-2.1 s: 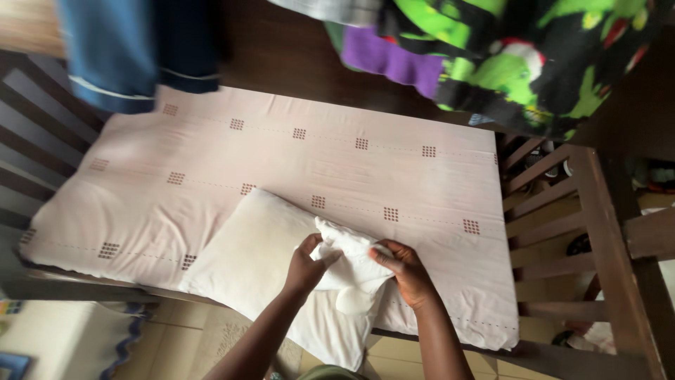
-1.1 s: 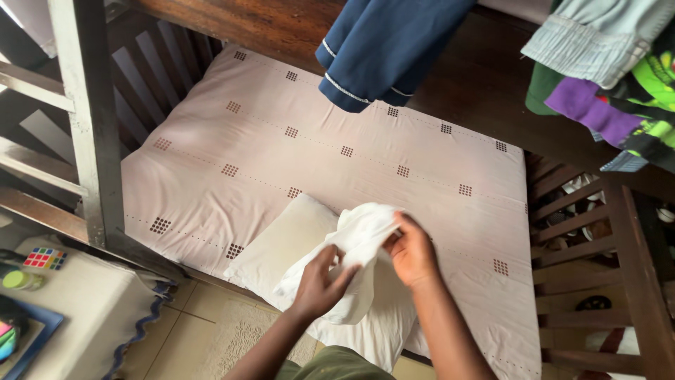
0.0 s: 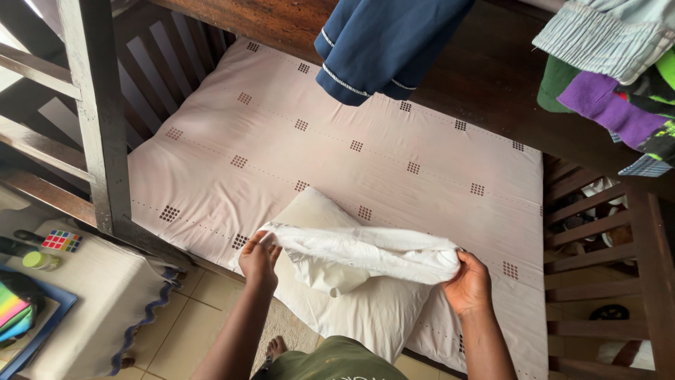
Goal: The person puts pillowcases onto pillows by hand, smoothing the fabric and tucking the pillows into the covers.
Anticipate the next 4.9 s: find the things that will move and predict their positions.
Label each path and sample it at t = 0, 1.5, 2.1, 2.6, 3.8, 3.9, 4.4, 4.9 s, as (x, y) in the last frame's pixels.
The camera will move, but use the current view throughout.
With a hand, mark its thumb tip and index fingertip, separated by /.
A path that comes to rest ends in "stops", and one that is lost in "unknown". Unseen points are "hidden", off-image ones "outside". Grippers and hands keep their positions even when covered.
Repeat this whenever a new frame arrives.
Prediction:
white pillowcase: (353, 256) (360, 243) (485, 345) (509, 322) (488, 296) (499, 295) (467, 313) (498, 311)
cream pillow: (337, 290) (337, 290) (337, 290) (337, 290) (381, 240) (377, 241) (376, 232) (366, 245)
left hand: (268, 234)/(268, 231) (292, 188)/(312, 183) (421, 294)/(433, 298) (430, 323)/(432, 326) (428, 292)/(402, 247) (410, 281)/(395, 253) (396, 257)/(388, 244) (396, 298)/(390, 272)
right hand: (460, 251)/(450, 245) (461, 266)/(465, 260) outside (572, 253)/(575, 254) (381, 304)/(390, 303) (383, 296)/(391, 294) (388, 305)/(390, 300) (466, 281)/(463, 276)

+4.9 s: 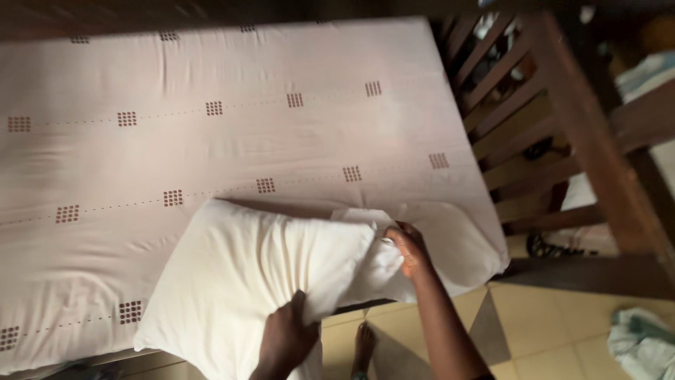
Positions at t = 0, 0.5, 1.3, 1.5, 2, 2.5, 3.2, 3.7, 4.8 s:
white pillowcase: (432, 248) (431, 231) (406, 248) (396, 257) (402, 241) (374, 239) (326, 229) (316, 213) (313, 349)
cream pillow: (248, 285) (276, 309) (281, 339) (271, 333) (265, 325) (246, 336) (234, 325) (277, 352) hidden
left hand: (317, 323)/(299, 289) (350, 298)/(331, 282) (366, 313)/(339, 279) (361, 329)/(341, 302) (362, 337)/(350, 308) (348, 316)/(337, 295) (297, 262)/(287, 237) (286, 231)/(278, 218) (279, 337)/(272, 320)
right hand: (389, 234)/(384, 228) (399, 253)/(405, 235) (381, 273)/(425, 234) (398, 224)/(403, 217) (420, 207)/(408, 203) (373, 268)/(383, 256) (390, 318)/(390, 310) (382, 321)/(391, 286) outside/(362, 326)

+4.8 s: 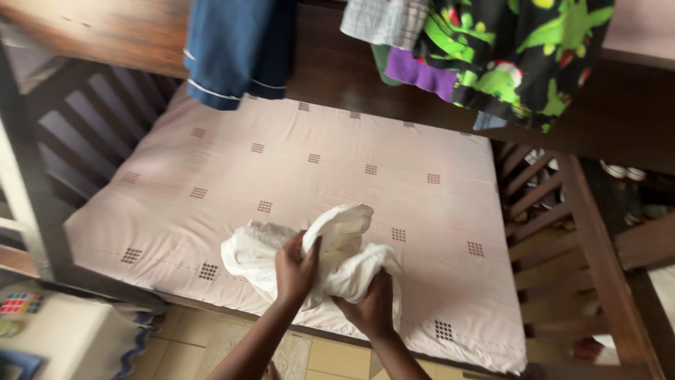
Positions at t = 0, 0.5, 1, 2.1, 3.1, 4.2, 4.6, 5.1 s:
white pillowcase: (332, 259) (323, 249) (360, 247) (385, 247) (355, 220) (301, 225) (297, 199) (305, 206)
cream pillow: (327, 287) (355, 312) (369, 326) (365, 325) (339, 331) (320, 331) (311, 311) (316, 305)
left hand: (319, 237)/(318, 232) (348, 330)/(373, 297) (322, 297)/(335, 284) (344, 262)/(347, 258) (362, 250)/(359, 238) (332, 315)/(289, 280) (293, 271)/(287, 254) (258, 272)/(259, 263)
right hand: (332, 297)/(364, 260) (343, 256)/(355, 228) (388, 248)/(391, 231) (416, 226)/(429, 213) (379, 244)/(384, 233) (325, 214)/(331, 206) (356, 209)/(360, 210) (357, 225)/(354, 232)

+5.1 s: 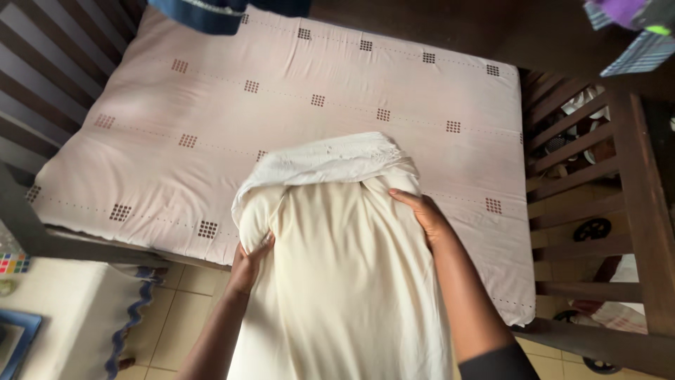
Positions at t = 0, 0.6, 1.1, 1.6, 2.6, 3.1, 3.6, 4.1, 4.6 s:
white pillowcase: (327, 164) (374, 170) (326, 196) (329, 185) (388, 183) (375, 158) (368, 164) (385, 168) (382, 212)
cream pillow: (340, 274) (374, 285) (352, 298) (353, 307) (362, 292) (361, 270) (351, 282) (370, 289) (375, 309)
left hand: (273, 236)/(272, 224) (368, 219)/(356, 179) (340, 257)/(344, 229) (344, 286)/(342, 258) (360, 255)/(349, 220) (331, 219)/(331, 209) (360, 203)/(359, 191) (391, 222)/(376, 207) (360, 250)/(358, 237)
right hand: (392, 191)/(383, 196) (359, 244)/(358, 217) (353, 231)/(350, 225) (335, 209)/(336, 196) (382, 207)/(379, 210) (405, 221)/(406, 216) (393, 190)/(399, 166) (405, 224)/(403, 219) (407, 267)/(408, 270)

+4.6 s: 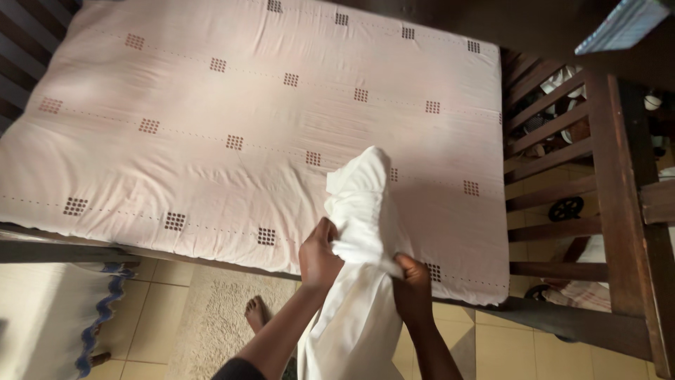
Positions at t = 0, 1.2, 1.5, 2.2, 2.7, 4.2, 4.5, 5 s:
white pillowcase: (361, 209) (262, 219) (289, 187) (324, 174) (314, 170) (345, 183) (317, 222) (333, 222)
cream pillow: (353, 311) (332, 314) (333, 287) (327, 284) (328, 277) (354, 284) (349, 313) (343, 330)
left hand: (339, 249)/(336, 236) (305, 244)/(302, 225) (247, 256)/(252, 261) (330, 210)/(329, 207) (337, 221)/(339, 217) (322, 237)/(324, 247) (314, 290)/(312, 287) (354, 298)/(319, 267)
right hand: (387, 266)/(387, 271) (333, 236)/(332, 217) (355, 194)/(353, 194) (325, 216)/(322, 223) (344, 217)/(340, 214) (398, 193)/(401, 201) (387, 255)/(395, 266) (359, 245)/(363, 242)

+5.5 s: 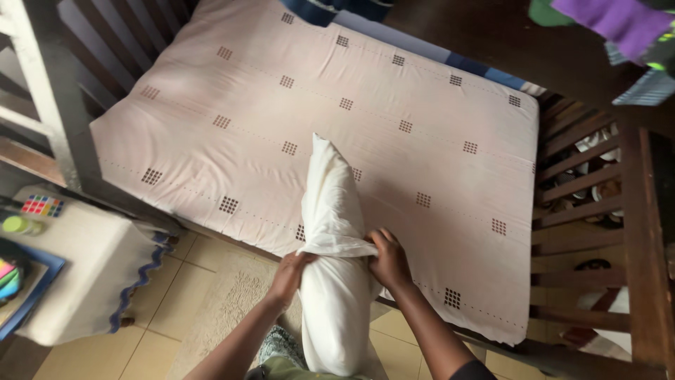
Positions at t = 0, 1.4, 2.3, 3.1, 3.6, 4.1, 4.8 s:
white pillowcase: (332, 206) (325, 190) (352, 254) (399, 287) (352, 270) (384, 265) (374, 262)
cream pillow: (335, 285) (294, 230) (389, 197) (445, 227) (419, 289) (414, 299) (405, 295)
left hand: (310, 251)/(319, 263) (230, 195)/(249, 190) (290, 183)/(304, 192) (352, 177)/(353, 191) (380, 246)/(383, 263) (353, 218)/(367, 224) (365, 217)/(368, 244)
right hand: (372, 250)/(369, 241) (377, 231)/(371, 226) (480, 190)/(468, 182) (525, 240)/(512, 227) (417, 226)/(414, 217) (425, 229)/(419, 215) (417, 233)/(427, 225)

